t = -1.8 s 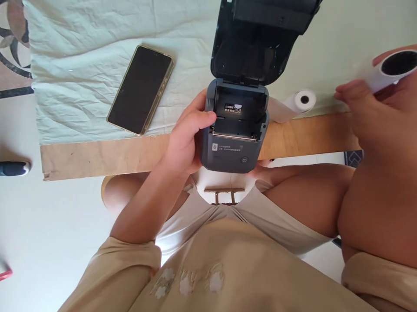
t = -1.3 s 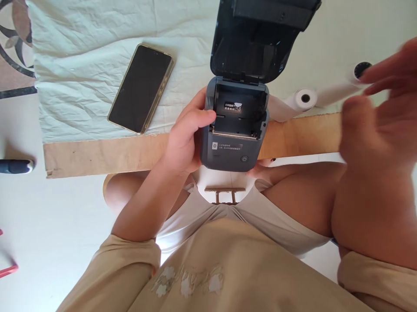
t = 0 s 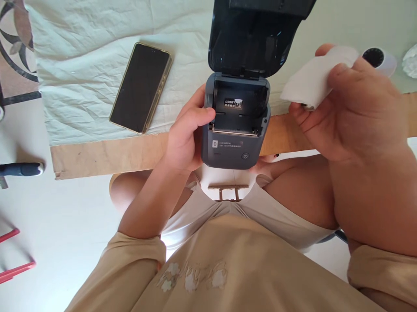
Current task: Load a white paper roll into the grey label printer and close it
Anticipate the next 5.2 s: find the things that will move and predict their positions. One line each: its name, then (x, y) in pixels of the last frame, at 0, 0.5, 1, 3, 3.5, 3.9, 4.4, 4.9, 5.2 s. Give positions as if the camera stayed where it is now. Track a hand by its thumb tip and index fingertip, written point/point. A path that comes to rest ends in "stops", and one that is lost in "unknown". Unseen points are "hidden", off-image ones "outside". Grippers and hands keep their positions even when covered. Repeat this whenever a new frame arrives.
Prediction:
grey label printer: (235, 120) (236, 120) (234, 123) (240, 123) (243, 121) (246, 121) (243, 123) (243, 122) (245, 120)
white paper roll with narrow core: (319, 76) (340, 79) (260, 100) (245, 125) (248, 127) (248, 152) (241, 157) (241, 154) (245, 153)
left hand: (218, 96)/(234, 93) (218, 97)/(231, 91) (219, 108)/(232, 84) (232, 132)/(221, 74) (237, 143)/(228, 67) unknown
right hand: (322, 68)/(314, 56) (312, 90)/(338, 36) (254, 113)/(261, 95) unknown

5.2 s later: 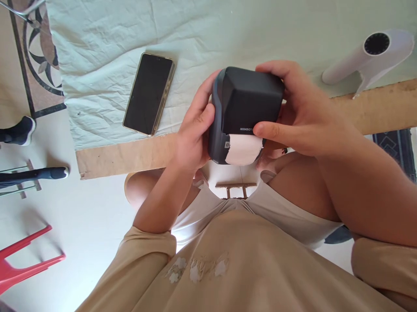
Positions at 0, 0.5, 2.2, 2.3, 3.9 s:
white paper roll with narrow core: (244, 147) (234, 146) (372, 53) (367, 49) hidden
white paper roll with wide black core: (358, 58) (358, 58) hidden hidden (295, 102)
left hand: (209, 89)/(230, 79) (201, 88)/(212, 113) (206, 88)/(226, 102) (205, 87)/(229, 100) (196, 84)/(228, 104)
right hand: (245, 133)/(245, 77) (243, 144)/(241, 73) (349, 38)/(317, 44) (325, 59)/(336, 47) (277, 111)/(255, 70)

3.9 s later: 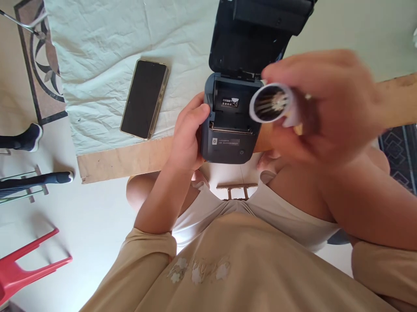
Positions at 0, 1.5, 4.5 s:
grey label printer: (232, 117) (233, 120) (240, 126)
white paper roll with wide black core: (280, 104) (235, 127) (247, 128)
left hand: (186, 88)/(218, 107) (224, 139)/(219, 82) (243, 125)/(242, 95)
right hand: (265, 113)/(242, 73) (275, 87)/(252, 76) (254, 117)/(246, 99)

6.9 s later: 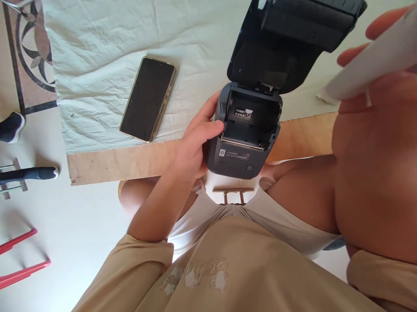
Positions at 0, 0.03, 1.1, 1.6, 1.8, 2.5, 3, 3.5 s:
white paper roll with narrow core: hidden hidden (250, 133) (246, 163) (242, 164) (240, 161) (249, 134) (253, 137)
left hand: (222, 108)/(236, 101) (223, 107)/(236, 101) (237, 145)/(231, 89) unknown

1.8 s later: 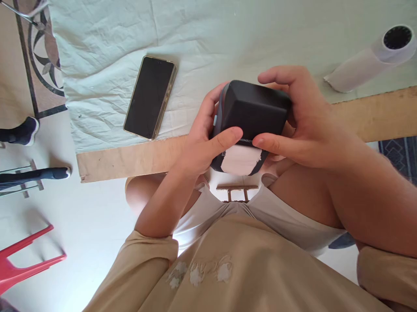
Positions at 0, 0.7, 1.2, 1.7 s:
white paper roll with narrow core: (242, 159) (240, 155) (249, 128) (254, 131)
left hand: (247, 114)/(234, 87) (228, 96)/(236, 94) (220, 102)/(237, 89) (236, 119)/(241, 85)
right hand: (249, 144)/(249, 85) (250, 146)/(246, 90) (282, 110)/(287, 76) (269, 119)/(263, 111)

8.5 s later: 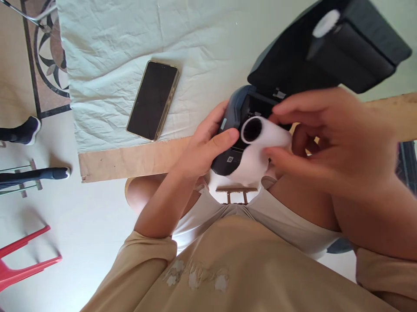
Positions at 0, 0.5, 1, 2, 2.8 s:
grey label printer: (248, 130) (231, 119) (235, 118) stops
white paper roll with narrow core: (290, 91) (290, 91) (290, 91) (293, 100) (289, 106)
white paper roll with wide black core: (266, 137) (397, 51) (369, 64) stops
left hand: (234, 108)/(235, 102) (198, 89)/(224, 103) (204, 97)/(226, 104) (179, 87)/(227, 104) (185, 96)/(221, 104)
right hand: (270, 149)/(274, 117) (365, 63)/(396, 35) unknown

